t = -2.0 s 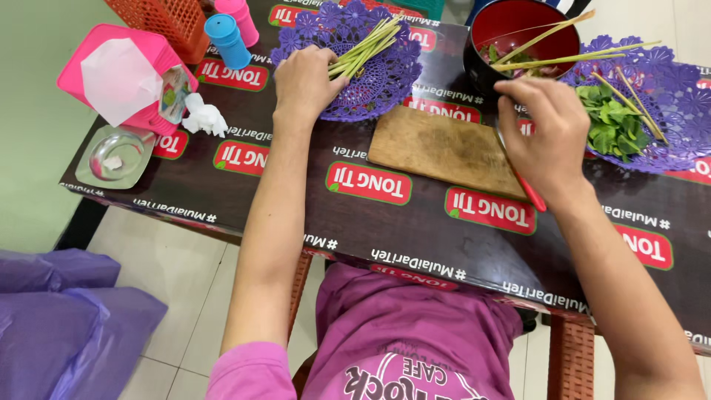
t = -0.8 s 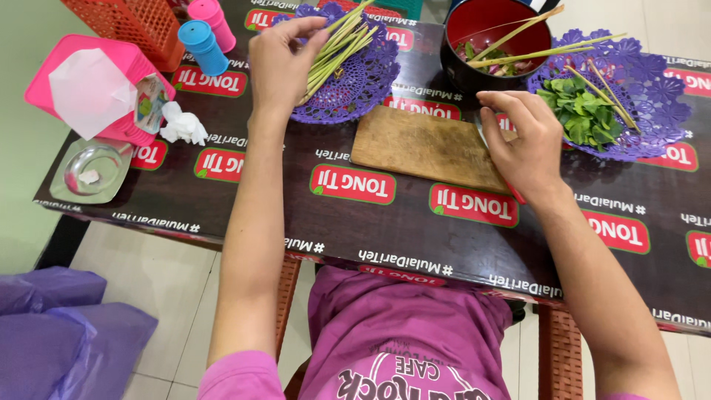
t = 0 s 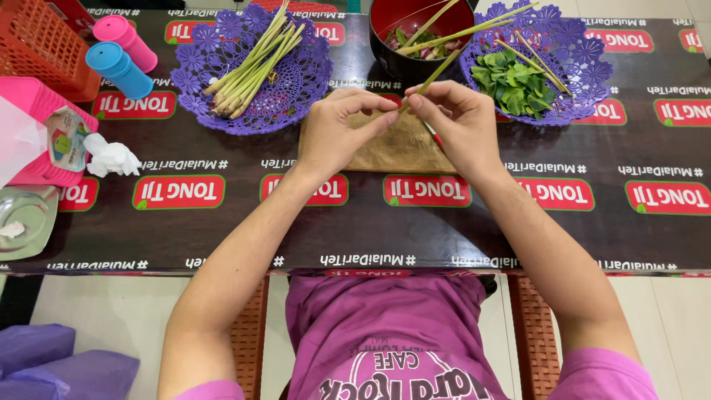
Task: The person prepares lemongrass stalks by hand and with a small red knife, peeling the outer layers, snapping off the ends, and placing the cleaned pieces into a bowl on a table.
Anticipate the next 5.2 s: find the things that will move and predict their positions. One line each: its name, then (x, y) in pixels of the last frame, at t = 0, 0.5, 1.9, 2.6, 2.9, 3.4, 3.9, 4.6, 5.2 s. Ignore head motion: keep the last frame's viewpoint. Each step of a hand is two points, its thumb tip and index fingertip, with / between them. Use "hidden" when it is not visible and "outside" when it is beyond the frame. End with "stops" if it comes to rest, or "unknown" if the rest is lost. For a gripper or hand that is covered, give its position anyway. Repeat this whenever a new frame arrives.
lemongrass stalk: (428, 81) (419, 85) (376, 80) (350, 66) (357, 75) (399, 106) (387, 98) (457, 62) (454, 64)
lemongrass outer layer: hidden hidden (438, 86) (452, 112) (442, 133) (440, 140) (425, 144) (372, 167) (356, 176)
left hand: (395, 118)/(394, 104) (397, 121)/(397, 113) (374, 94)/(374, 97) (357, 84)/(358, 86) (352, 83)/(357, 83) (403, 114)/(392, 105) (395, 110)/(392, 114) (401, 122)/(397, 130) (396, 122)/(396, 127)
right hand: (407, 100)/(407, 92) (407, 102)/(408, 96) (409, 101)/(419, 93) (409, 105)/(410, 102) (397, 111)/(398, 96) (412, 100)/(416, 93) (394, 112)/(397, 103) (426, 85)/(421, 84) (422, 88)/(419, 88)

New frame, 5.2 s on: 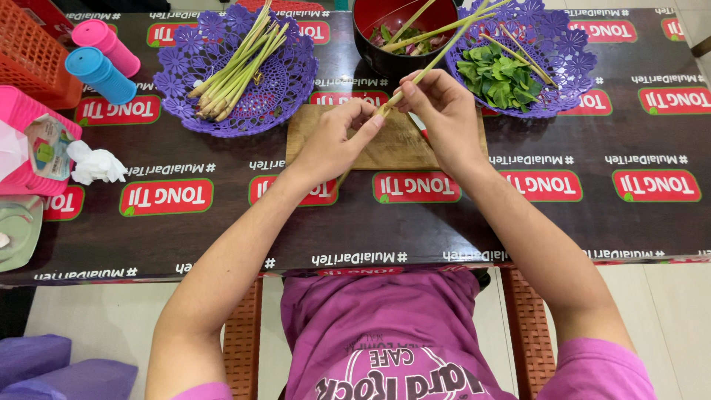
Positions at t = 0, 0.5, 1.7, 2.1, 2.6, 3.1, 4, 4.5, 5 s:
lemongrass stalk: (435, 60) (430, 62) (409, 65) (436, 60) (460, 65) (442, 56) (360, 124) (368, 124) (368, 124)
lemongrass outer layer: (342, 176) hidden hidden hidden hidden hidden (343, 119) (360, 95) (387, 77)
left hand: (380, 119)/(381, 124) (387, 116)/(382, 123) (392, 125)/(390, 135) (386, 118)/(383, 116) (385, 113)/(384, 121) (383, 111)/(392, 118) (337, 73)/(334, 72) (348, 85)/(340, 72) (352, 90)/(339, 69)
right hand: (404, 85)/(402, 85) (404, 85)/(387, 96) (400, 93)/(387, 107) (396, 94)/(387, 99) (395, 100)/(390, 97) (402, 89)/(390, 98) (381, 156)/(407, 146) (390, 108)/(387, 103) (428, 66)/(434, 64)

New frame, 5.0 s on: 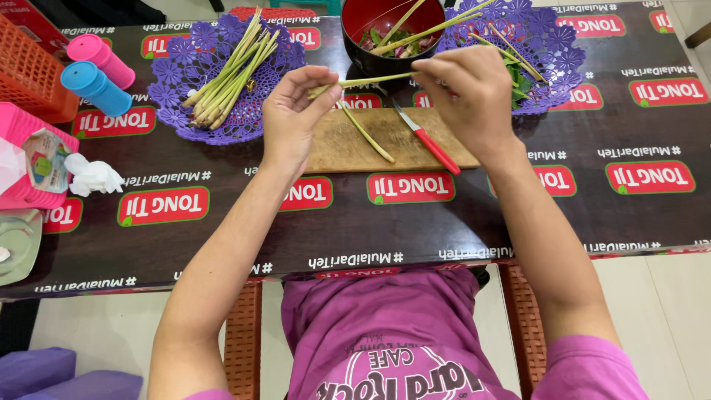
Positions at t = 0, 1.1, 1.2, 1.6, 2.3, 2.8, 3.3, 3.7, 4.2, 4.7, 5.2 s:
lemongrass stalk: (358, 126) (359, 140) (360, 141) (376, 91) (405, 54) (406, 64) (373, 116) (368, 129) (367, 132) (390, 133) (371, 129)
lemongrass outer layer: (372, 80) (430, 33) stops
small red-handled knife: (425, 138) (425, 138) (425, 138) (425, 138) (425, 138) (425, 138) (425, 138) (425, 138) (425, 138) (420, 138) (407, 124)
left hand: (340, 94)/(326, 74) (355, 134)/(360, 133) (355, 134)/(358, 133) (358, 105)/(360, 92) (336, 86)/(334, 71) (333, 87)/(331, 72) (366, 118)/(364, 115) (358, 133)/(360, 126) (357, 133)/(358, 129) (384, 130)/(385, 127) (371, 135)/(370, 128)
right hand: (413, 68)/(419, 66) (457, 50)/(470, 7) (473, 44)/(485, 17) (412, 91)/(406, 60) (459, 46)/(456, 32) (455, 57)/(454, 35) (407, 111)/(395, 107) (411, 136)/(396, 124) (401, 134)/(394, 122) (426, 151)/(431, 133) (413, 134)/(408, 115)

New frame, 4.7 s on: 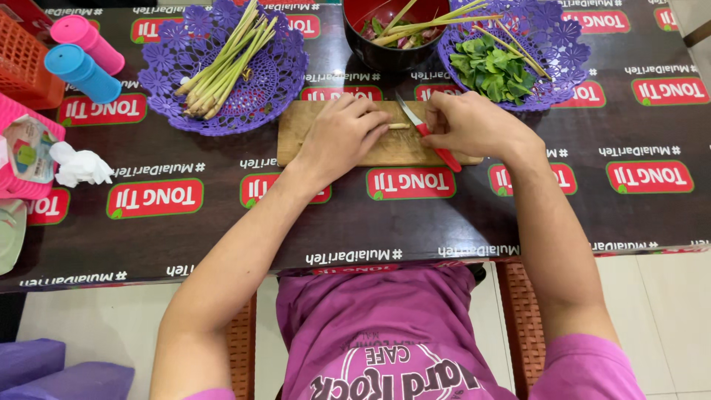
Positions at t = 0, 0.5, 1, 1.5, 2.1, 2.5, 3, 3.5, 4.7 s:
lemongrass stalk: (392, 127) (373, 122) (373, 121) (371, 122) (373, 121) (374, 121) (376, 120) (347, 142) (389, 88)
small red-handled knife: (427, 133) (415, 118) (401, 138) (391, 126) (389, 122) (385, 121) (404, 137) (420, 130) (429, 137)
left hand: (386, 124)/(387, 120) (372, 128)/(372, 122) (374, 123)/(373, 122) (377, 123)/(377, 121) (380, 120)/(378, 118) (378, 120)/(377, 120) (379, 121)/(377, 121) (371, 109)/(373, 103) (331, 62)/(349, 72)
right hand: (428, 146)/(434, 127) (416, 129)/(411, 109) (402, 152)/(395, 123) (403, 152)/(393, 132) (405, 152)/(392, 128) (400, 151)/(387, 122) (424, 164)/(410, 147) (413, 136)/(408, 117) (444, 95)/(447, 88)

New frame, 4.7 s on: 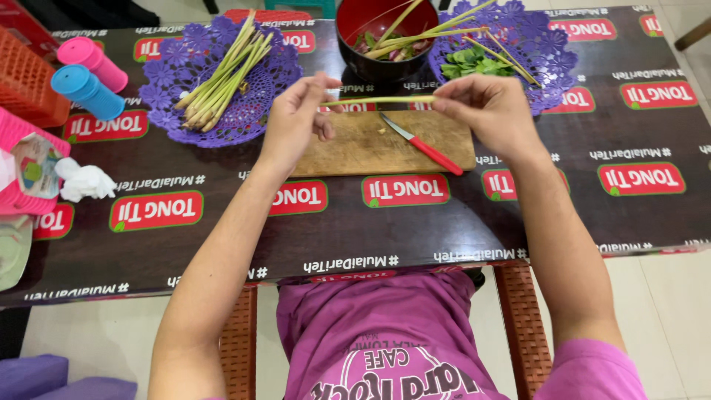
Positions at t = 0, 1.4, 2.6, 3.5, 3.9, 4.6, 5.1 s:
lemongrass stalk: (380, 100) (503, 64) stops
left hand: (322, 78)/(340, 87) (350, 115)/(345, 105) (354, 135)/(354, 126) (361, 131)/(346, 124) (265, 83)/(262, 77) (213, 86)/(214, 94) (266, 63)/(269, 52)
right hand: (433, 105)/(435, 99) (540, 32)/(551, 29) (389, 138)/(376, 122) (376, 57)/(369, 51) (347, 125)/(337, 93) (355, 125)/(341, 97) (346, 119)/(340, 100)

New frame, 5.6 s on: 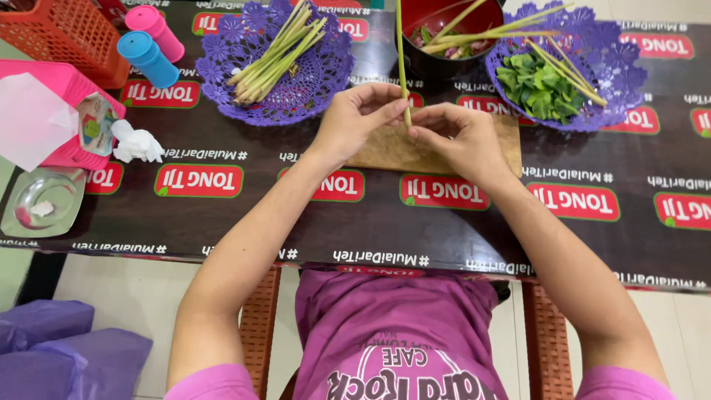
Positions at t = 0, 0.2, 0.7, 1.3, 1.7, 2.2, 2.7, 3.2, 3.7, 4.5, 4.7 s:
lemongrass stalk: (402, 64) (410, 69) (405, 72) (409, 71) (433, 76) (443, 81) (424, 81) (429, 69) (378, 69) (420, 118) (420, 124)
left hand: (403, 104)/(401, 90) (407, 108)/(405, 92) (410, 111)/(404, 89) (405, 106)/(404, 88) (419, 120)/(417, 101) (418, 120)/(414, 102) (411, 111)/(405, 101) (410, 112)/(409, 96) (405, 101)/(406, 106) (416, 127)/(420, 101) (419, 133)/(416, 110)
right hand: (407, 134)/(410, 119) (411, 132)/(415, 124) (407, 133)/(413, 116) (410, 129)/(412, 116) (410, 120)/(418, 103) (422, 114)/(425, 100) (424, 112)/(431, 101) (419, 118)/(423, 103) (437, 104)/(443, 94) (429, 109)/(433, 95) (427, 110)/(431, 98)

